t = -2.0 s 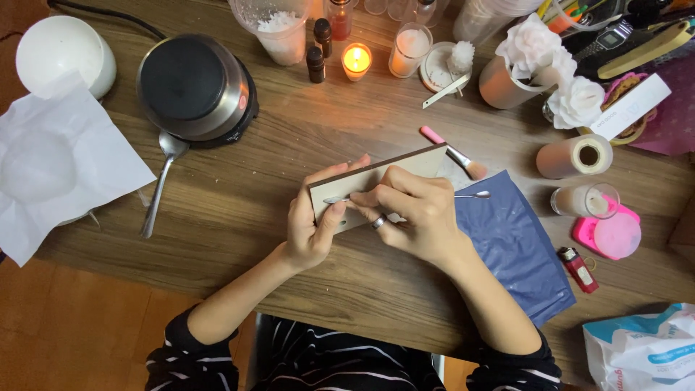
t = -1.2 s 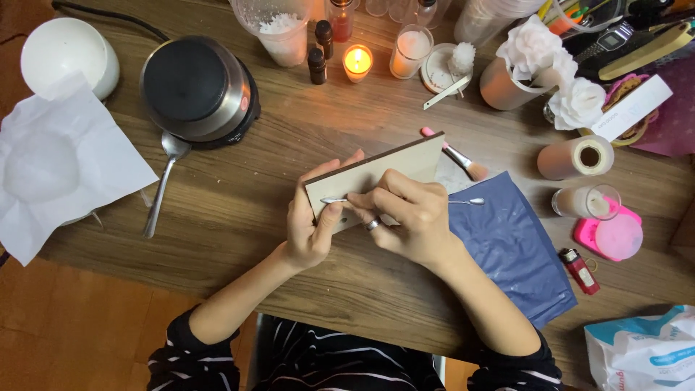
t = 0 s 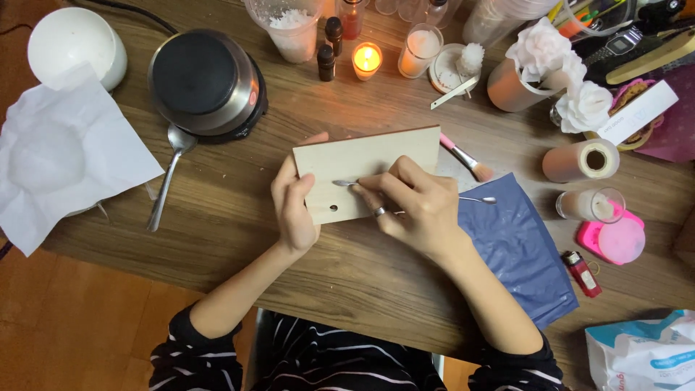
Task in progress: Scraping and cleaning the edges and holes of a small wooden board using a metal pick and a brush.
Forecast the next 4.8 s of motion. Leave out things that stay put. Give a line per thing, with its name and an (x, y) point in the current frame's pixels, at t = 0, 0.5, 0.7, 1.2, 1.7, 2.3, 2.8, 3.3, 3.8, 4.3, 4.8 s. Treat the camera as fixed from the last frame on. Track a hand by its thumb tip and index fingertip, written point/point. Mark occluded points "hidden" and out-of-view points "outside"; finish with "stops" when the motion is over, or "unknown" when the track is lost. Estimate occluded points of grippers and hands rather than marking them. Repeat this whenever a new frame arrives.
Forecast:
small wooden board with two holes: (367, 171) (382, 165) (371, 169) (330, 129) (322, 93) (337, 115) (330, 134) (343, 140) (341, 145) (346, 136) (350, 137)
thin metal pick: (415, 191) (414, 187) (439, 170) (471, 193) (465, 211) (459, 232) stops
pink-handled makeup brush: (460, 155) (460, 155) (460, 155) (460, 155) (460, 155) (459, 155) (465, 149) (376, 201) (427, 156) (370, 215) (345, 207)
left hand: (309, 170)/(323, 137) (352, 186)/(338, 135) (329, 171)/(320, 132) (267, 121)/(279, 111) (296, 117)/(290, 98) (278, 128)/(300, 99) (242, 124)/(324, 103) (260, 124)/(337, 114) (263, 126)/(340, 117) (268, 130)/(335, 117) (266, 138)/(336, 129)
right hand: (366, 184)/(366, 185) (364, 178)/(369, 180) (406, 147)/(403, 146) (400, 180)/(413, 186) (415, 189)/(416, 186) (434, 169)/(448, 164) (459, 171)/(470, 161) (367, 209)/(364, 198) (415, 151)/(422, 140) (355, 200)/(358, 195) (340, 202)/(329, 190)

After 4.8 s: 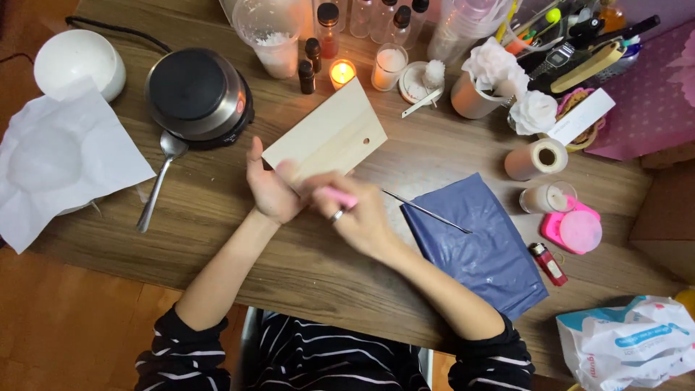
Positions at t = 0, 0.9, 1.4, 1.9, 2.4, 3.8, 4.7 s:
small wooden board with two holes: (326, 137) (339, 150) (340, 151) (340, 153) (338, 150) (329, 150) (328, 154)
pink-handled makeup brush: (317, 186) (344, 169) (332, 178) (308, 200) (314, 189) (419, 155) (391, 153)
left hand: (249, 137)/(314, 130) (269, 145)/(330, 137) (275, 149)/(328, 145) (272, 144)/(326, 141) (272, 144)/(328, 139) (276, 150)/(333, 127) (270, 171)/(315, 141)
right hand: (315, 188)/(306, 180) (342, 177)/(331, 168) (332, 198)/(329, 197) (316, 216)/(308, 215) (325, 209)/(316, 208) (413, 152)/(404, 154) (382, 169)/(373, 160)

